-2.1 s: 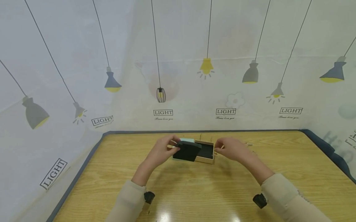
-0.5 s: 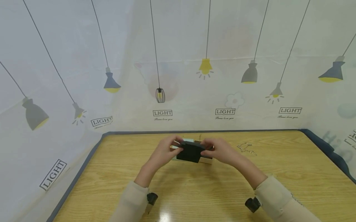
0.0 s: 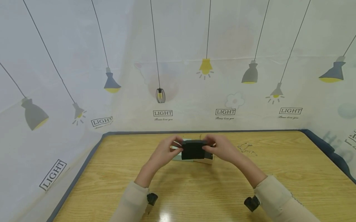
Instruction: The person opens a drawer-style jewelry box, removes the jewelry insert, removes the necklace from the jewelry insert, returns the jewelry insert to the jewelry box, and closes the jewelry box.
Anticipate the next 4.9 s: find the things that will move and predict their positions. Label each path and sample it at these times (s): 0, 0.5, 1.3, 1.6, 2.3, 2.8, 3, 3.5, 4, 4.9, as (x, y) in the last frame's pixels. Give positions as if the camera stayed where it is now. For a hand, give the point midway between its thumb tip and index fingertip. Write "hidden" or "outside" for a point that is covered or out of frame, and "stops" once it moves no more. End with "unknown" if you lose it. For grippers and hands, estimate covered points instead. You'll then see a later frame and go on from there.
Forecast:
black foam jewelry insert: (194, 150) (199, 144) (204, 145) (205, 146) (204, 147) stops
left hand: (184, 144) (183, 145) (185, 146) (187, 147) (187, 151) stops
right hand: (202, 144) (206, 138) (211, 138) (212, 139) (211, 138) (210, 139) (210, 140) (210, 142) (208, 145) (200, 146)

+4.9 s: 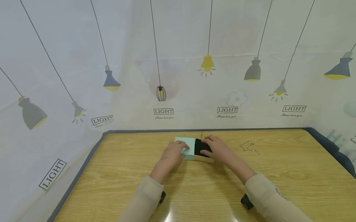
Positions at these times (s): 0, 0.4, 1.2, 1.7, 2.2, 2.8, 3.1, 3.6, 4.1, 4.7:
tan jewelry box drawer: (205, 158) (205, 158) (203, 157) (202, 157) (201, 157) (199, 156) stops

